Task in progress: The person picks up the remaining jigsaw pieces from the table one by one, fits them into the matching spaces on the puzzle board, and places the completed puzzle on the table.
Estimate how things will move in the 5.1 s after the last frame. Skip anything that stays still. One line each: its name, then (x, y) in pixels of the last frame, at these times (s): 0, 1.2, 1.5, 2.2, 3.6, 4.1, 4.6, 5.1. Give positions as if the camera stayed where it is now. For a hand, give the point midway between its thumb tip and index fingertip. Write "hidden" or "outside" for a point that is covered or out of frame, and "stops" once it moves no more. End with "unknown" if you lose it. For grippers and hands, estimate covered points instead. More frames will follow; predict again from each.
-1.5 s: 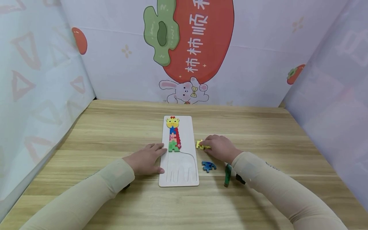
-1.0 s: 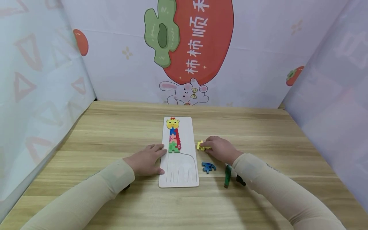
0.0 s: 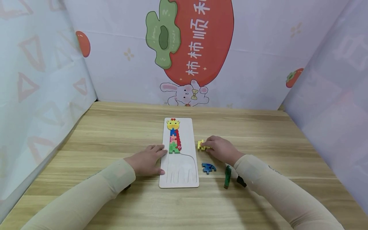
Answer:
yellow jigsaw piece with orange spot: (204, 145) (204, 142) (203, 142) (200, 142) (193, 144) (191, 145) (188, 145) (186, 146)
right hand: (204, 150) (203, 147) (202, 147) (200, 148) (194, 150) (192, 152) (189, 152) (186, 153)

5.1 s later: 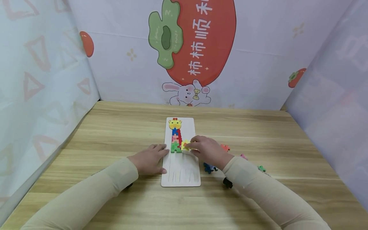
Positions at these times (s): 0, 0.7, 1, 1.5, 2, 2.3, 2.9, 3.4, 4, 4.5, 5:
yellow jigsaw piece with orange spot: (187, 146) (184, 148) (183, 148) (180, 148) (178, 150) (177, 151) (177, 152) (176, 154) stops
right hand: (188, 153) (184, 154) (183, 155) (181, 156) (179, 157) (178, 157) (177, 158) (176, 160) stops

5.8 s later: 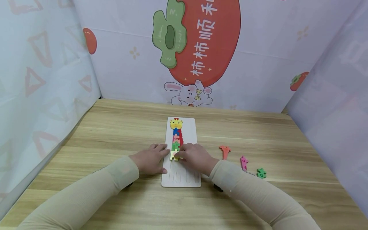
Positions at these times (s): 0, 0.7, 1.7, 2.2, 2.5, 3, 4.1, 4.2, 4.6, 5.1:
right hand: (176, 162) (177, 163) (177, 162) (177, 163) (177, 163) (176, 163) (177, 158) (177, 158) (181, 156) (184, 156)

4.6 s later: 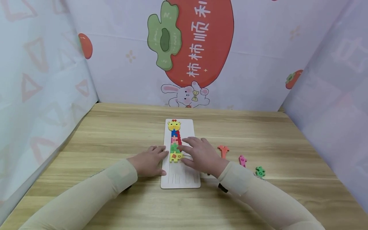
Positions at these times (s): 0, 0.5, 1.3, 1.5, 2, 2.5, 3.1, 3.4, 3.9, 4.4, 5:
right hand: (179, 157) (182, 157) (185, 159) (186, 159) unknown

